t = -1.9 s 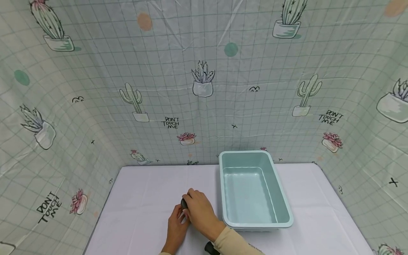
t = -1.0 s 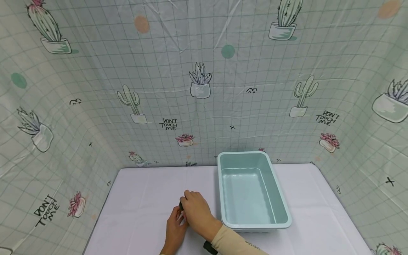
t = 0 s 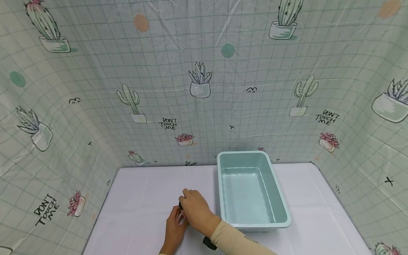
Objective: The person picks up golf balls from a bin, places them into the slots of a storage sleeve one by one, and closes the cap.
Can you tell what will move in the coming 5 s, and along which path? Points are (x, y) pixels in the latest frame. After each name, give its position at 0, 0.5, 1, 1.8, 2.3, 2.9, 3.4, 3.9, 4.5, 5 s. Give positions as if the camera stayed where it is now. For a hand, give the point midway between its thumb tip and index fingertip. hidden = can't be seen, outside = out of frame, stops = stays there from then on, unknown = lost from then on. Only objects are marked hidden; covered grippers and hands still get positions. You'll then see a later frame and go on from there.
right hand: (186, 205) (186, 205) (186, 205) (186, 205) (185, 207) (185, 207) (185, 206) (187, 205) (190, 201) (216, 193)

